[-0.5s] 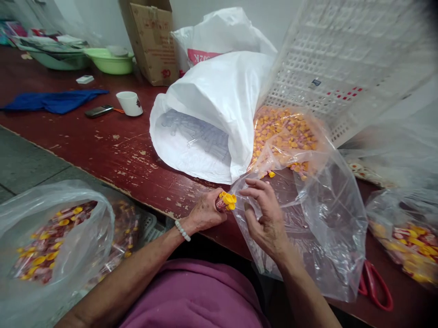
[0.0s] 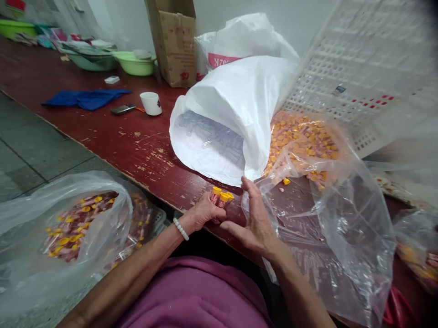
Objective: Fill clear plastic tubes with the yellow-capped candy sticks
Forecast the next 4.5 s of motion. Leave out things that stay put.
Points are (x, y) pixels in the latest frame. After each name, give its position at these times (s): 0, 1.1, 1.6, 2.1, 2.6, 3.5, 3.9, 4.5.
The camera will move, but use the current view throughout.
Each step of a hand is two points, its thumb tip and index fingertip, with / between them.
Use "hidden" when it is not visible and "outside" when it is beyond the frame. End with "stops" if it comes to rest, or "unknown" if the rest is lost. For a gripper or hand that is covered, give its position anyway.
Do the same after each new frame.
bunch of clear plastic tubes: (220, 198) (104, 213) hidden hidden hidden hidden hidden hidden
left hand: (224, 217)/(224, 210) (115, 222)/(119, 212) unknown
right hand: (224, 220)/(243, 180) (122, 222)/(101, 195) unknown

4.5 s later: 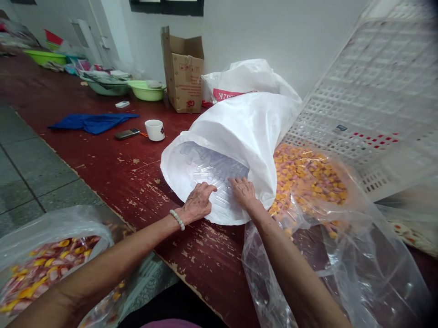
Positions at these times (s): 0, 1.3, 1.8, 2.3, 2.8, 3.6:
bunch of clear plastic tubes: hidden (222, 193) (221, 197) (222, 204) (222, 201) (223, 205)
right hand: (236, 187)/(229, 182) (225, 209)/(227, 199) (216, 201)/(223, 188) (219, 210)/(229, 194) (220, 207)/(226, 194) (222, 205)/(230, 197)

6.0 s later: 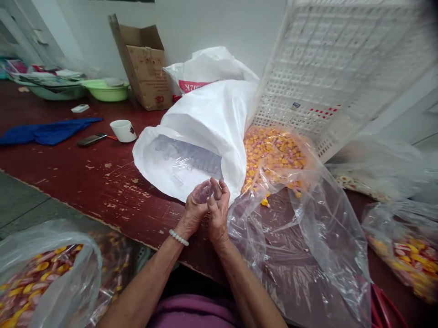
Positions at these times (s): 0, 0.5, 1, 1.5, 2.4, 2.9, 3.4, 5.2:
bunch of clear plastic tubes: (207, 191) (206, 199) (207, 206) (215, 215) (205, 212) (220, 219) (219, 226) hidden
yellow-capped candy stick: hidden hidden hidden (240, 215) (216, 210) (231, 219) hidden hidden
yellow-capped candy stick: hidden hidden hidden hidden hidden (246, 208) (226, 216) hidden
left hand: (219, 202)/(210, 183) (216, 207)/(208, 191) (221, 216)/(214, 200) (225, 226)/(224, 210) (217, 222)/(209, 205) (228, 231)/(227, 214) (226, 237)/(227, 221) unknown
right hand: (212, 199)/(221, 182) (201, 210)/(214, 185) (264, 200)/(267, 197) (243, 219)/(237, 209) unknown

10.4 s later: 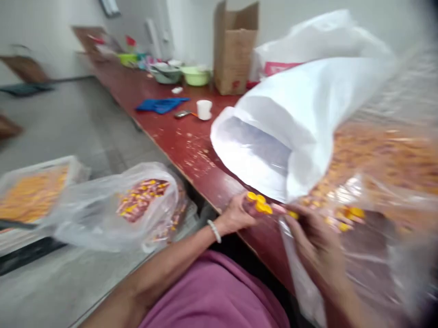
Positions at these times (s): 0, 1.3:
bunch of clear plastic tubes: (257, 205) (248, 209)
left hand: (265, 223)/(265, 205) (256, 226)/(258, 215)
right hand: (293, 222)/(289, 211) (240, 228)/(253, 195)

